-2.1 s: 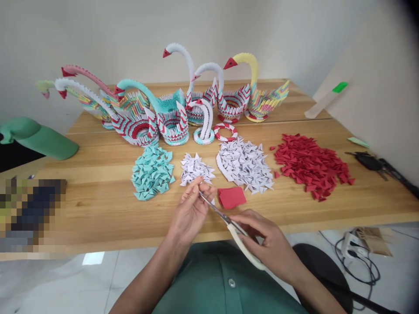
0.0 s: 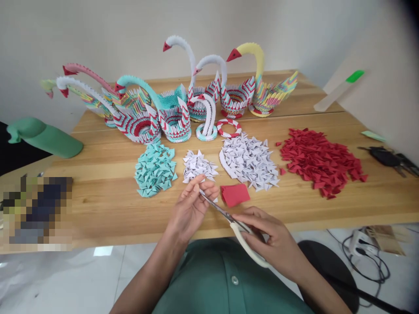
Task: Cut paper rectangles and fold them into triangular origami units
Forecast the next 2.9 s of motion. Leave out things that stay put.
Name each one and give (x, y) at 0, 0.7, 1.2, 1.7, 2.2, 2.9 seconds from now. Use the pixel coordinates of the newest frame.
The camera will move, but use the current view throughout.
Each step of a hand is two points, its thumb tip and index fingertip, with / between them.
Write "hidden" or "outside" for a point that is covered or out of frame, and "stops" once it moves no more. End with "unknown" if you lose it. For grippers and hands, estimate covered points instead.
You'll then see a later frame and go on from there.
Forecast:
white-handled scissors: (234, 222) (236, 225) (238, 231) (236, 231) stops
small white paper rectangle: (201, 191) (202, 193) (205, 197) (207, 201) (195, 192) (203, 197)
left hand: (202, 185)/(203, 178) (201, 187)/(203, 179) (203, 188)/(204, 179) (208, 190)/(209, 180) (195, 184)/(196, 171) (204, 190)/(207, 179)

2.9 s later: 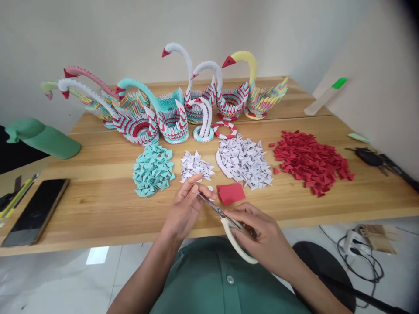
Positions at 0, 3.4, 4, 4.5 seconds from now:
white-handled scissors: (228, 221) (303, 177) stops
left hand: (200, 187)/(203, 176) (197, 165)/(202, 157) (184, 173)/(185, 160) (180, 198)/(184, 187)
right hand: (233, 226)/(223, 214) (236, 192)/(228, 182) (225, 187)/(212, 184) (207, 204)/(205, 197)

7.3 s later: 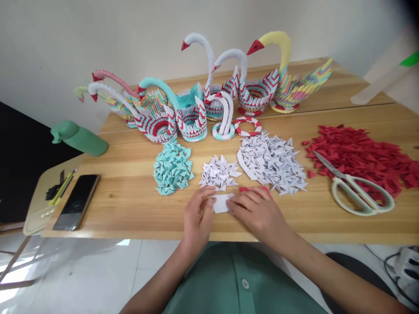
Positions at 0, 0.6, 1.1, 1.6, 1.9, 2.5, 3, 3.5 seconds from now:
teal folded paper triangle: hidden hidden hidden hidden hidden hidden (165, 175) (160, 186)
left hand: (212, 199)/(217, 194) (213, 200)/(220, 197) (213, 200)/(220, 198) (176, 195)/(181, 191) (163, 185)/(166, 181) (168, 178)/(172, 172) (167, 176)/(169, 174) (163, 190)/(164, 183)

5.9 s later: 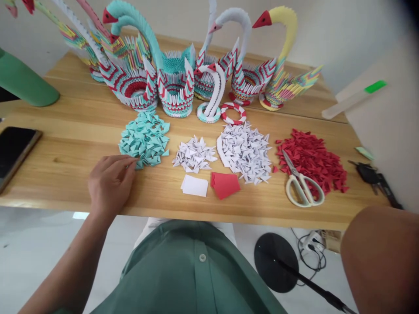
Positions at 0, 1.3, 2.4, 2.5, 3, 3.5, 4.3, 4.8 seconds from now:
left hand: (134, 165)/(137, 162) (131, 167)/(135, 162) (130, 165)/(133, 161) (129, 165)/(132, 162) (130, 164)/(133, 162) (148, 178)/(154, 175) (194, 180)/(193, 186) (203, 200)/(205, 185)

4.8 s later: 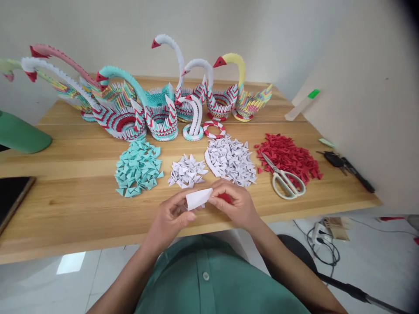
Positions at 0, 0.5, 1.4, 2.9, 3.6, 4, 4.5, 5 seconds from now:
small white paper rectangle: (198, 198) (198, 197) (199, 196) (202, 197) (195, 184) (195, 196) (194, 189) (197, 200)
left hand: (201, 210)/(201, 196) (196, 200)/(198, 202) (199, 197)/(198, 201) (199, 199)/(198, 206) (193, 185)/(191, 192) (194, 192)/(189, 202) (193, 193)/(192, 202) (195, 203)/(201, 209)
right hand: (210, 197)/(212, 201) (205, 197)/(201, 190) (207, 193)/(202, 193) (205, 199)/(198, 191) (201, 187)/(197, 175) (210, 193)/(197, 189) (202, 197)/(196, 199) (199, 196)/(200, 201)

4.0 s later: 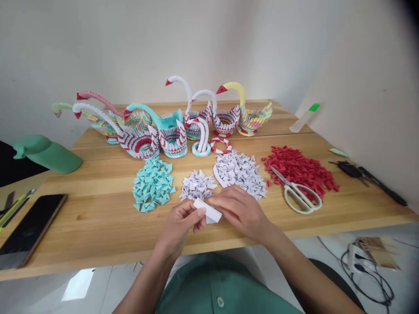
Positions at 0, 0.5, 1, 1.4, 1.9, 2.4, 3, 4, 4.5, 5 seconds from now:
small white paper rectangle: (208, 210) (206, 204) (209, 214) (210, 214) (209, 209) (209, 208) (208, 211) (218, 196) (219, 188) (213, 186)
left hand: (206, 207)/(202, 217) (205, 208)/(205, 217) (207, 217)/(213, 224) (207, 214)/(209, 221) (211, 212)/(211, 213) (209, 212)/(211, 216) (209, 210)/(208, 220) (217, 198)/(217, 201) (217, 188)/(214, 190) (213, 188)/(211, 187)
right hand: (221, 207)/(208, 204) (213, 211)/(208, 213) (211, 210)/(212, 215) (211, 210)/(203, 208) (213, 206)/(206, 205) (213, 206)/(206, 205) (214, 202)/(214, 211) (224, 191)/(221, 195) (228, 190)/(219, 181) (225, 193)/(217, 196)

